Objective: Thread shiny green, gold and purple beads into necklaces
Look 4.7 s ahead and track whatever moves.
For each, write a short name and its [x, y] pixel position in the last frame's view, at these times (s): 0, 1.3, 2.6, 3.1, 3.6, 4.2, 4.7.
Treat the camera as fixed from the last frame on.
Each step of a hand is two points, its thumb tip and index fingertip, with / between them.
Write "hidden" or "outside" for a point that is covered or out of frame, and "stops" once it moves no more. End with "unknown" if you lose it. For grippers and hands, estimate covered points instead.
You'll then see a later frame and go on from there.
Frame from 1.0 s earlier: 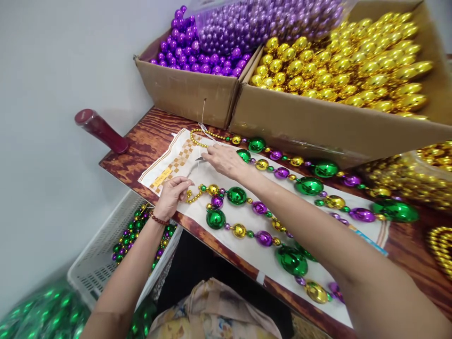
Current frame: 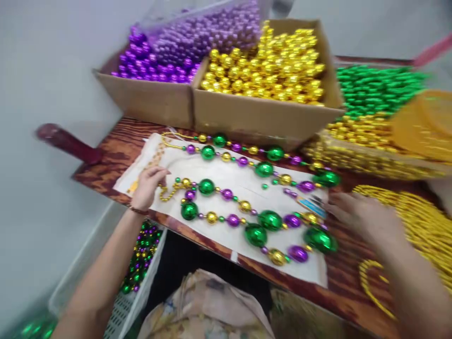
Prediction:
green, gold and purple bead necklace: [244, 215] [211, 202] [213, 203] [212, 204] [216, 204] [226, 210] [225, 212]
left hand: [164, 171]/[164, 174] [163, 168]/[165, 172] [169, 164]/[169, 166] [163, 155]/[162, 158] [158, 147]/[152, 153] [173, 165]/[175, 164] [171, 179]/[172, 184]
right hand: [309, 195]/[315, 199] [166, 172]/[167, 174] [168, 174]/[166, 176] [175, 158]/[178, 159] [203, 170]/[206, 175] [208, 180]/[203, 183] [202, 164]/[202, 172]

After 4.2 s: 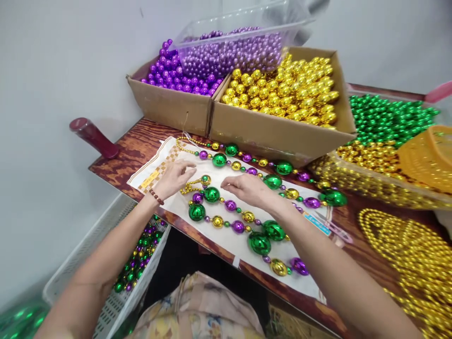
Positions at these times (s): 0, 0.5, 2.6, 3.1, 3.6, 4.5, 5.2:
left hand: [195, 169]/[195, 168] [192, 182]/[191, 186] unknown
right hand: [225, 188]/[219, 189] [226, 171]/[223, 179] unknown

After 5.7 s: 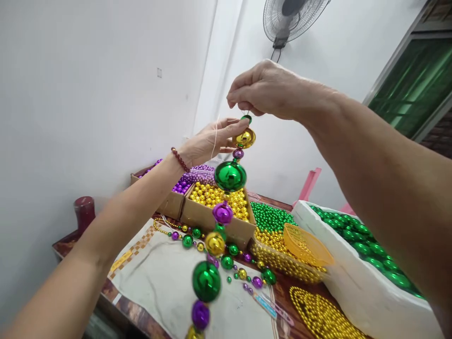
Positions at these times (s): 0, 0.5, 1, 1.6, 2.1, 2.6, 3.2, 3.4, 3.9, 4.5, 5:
green, gold and purple bead necklace: [222, 217] [209, 218] [208, 261] [219, 278] [218, 275] [216, 273] [204, 276] [205, 277] [209, 275] [213, 272] [209, 274]
left hand: [254, 121]/[247, 127] [244, 120]/[238, 130] [240, 168]/[238, 170] [239, 234]/[234, 236] [232, 246]/[226, 246] [228, 240]/[226, 241] [241, 256]/[235, 254] [241, 260]/[233, 256] [243, 259]/[233, 257] [239, 257]/[233, 258] [236, 257]/[231, 258]
right hand: [230, 100]/[231, 108] [233, 108]/[234, 115] [226, 158]/[228, 165] [247, 215]/[249, 218] [256, 233]/[260, 241] [261, 278]/[257, 277] [230, 260]/[229, 262] [236, 251]/[235, 249] [229, 265]/[231, 263] [236, 262]/[235, 265] [237, 257]/[237, 259]

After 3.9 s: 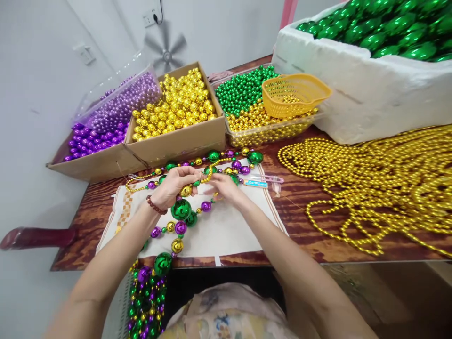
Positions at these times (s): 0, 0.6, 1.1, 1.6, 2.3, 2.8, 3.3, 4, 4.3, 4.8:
left hand: [207, 178]/[200, 179] [205, 176]/[201, 179] [203, 176]/[201, 179] [200, 176]/[198, 179] [199, 177]/[198, 180] [199, 175]/[197, 178] [194, 171]/[191, 174] [193, 169]/[191, 171] [194, 166]/[190, 169] [192, 166]/[188, 168]
right hand: [208, 181]/[210, 178] [207, 181]/[207, 184] [204, 176]/[208, 177] [202, 171]/[207, 172] [198, 174]/[206, 177] [199, 170]/[210, 174] [222, 134]/[218, 137] [196, 166]/[199, 170] [204, 177]/[208, 182] [206, 170]/[205, 174]

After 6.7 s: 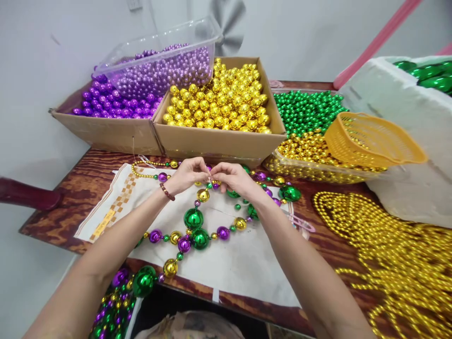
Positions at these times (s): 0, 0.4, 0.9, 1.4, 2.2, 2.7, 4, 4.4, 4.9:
right hand: [212, 175]/[211, 175] [209, 174]/[209, 175] [263, 169]/[267, 174] [247, 177]/[251, 180] [215, 132]/[216, 131] [213, 134]/[216, 133] [221, 195]/[222, 203] [214, 177]/[211, 180] [207, 174]/[207, 176]

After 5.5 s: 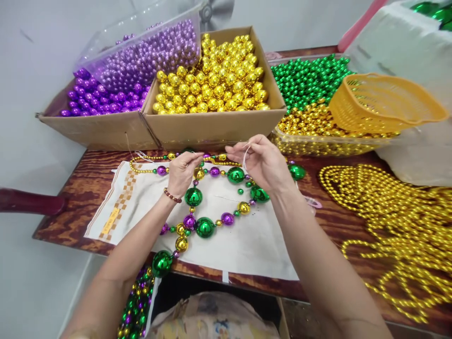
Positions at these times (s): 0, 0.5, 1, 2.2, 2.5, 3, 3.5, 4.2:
green, gold and purple bead necklace: [196, 218] [197, 217] [198, 227] [203, 229] [198, 227] stops
pink thread snips: [312, 202] [312, 202] [312, 202] [310, 203] [318, 199] [220, 168] [211, 166] [217, 167]
left hand: [202, 158]/[206, 156] [199, 157]/[196, 165] [208, 166]/[202, 172] [210, 155]/[206, 162] stops
right hand: [248, 144]/[252, 147] [240, 161]/[244, 161] [241, 166]/[248, 167] [308, 203]/[303, 200] [321, 207]/[322, 206] [225, 172]/[223, 176] [216, 172]/[214, 176] [230, 172]/[226, 173]

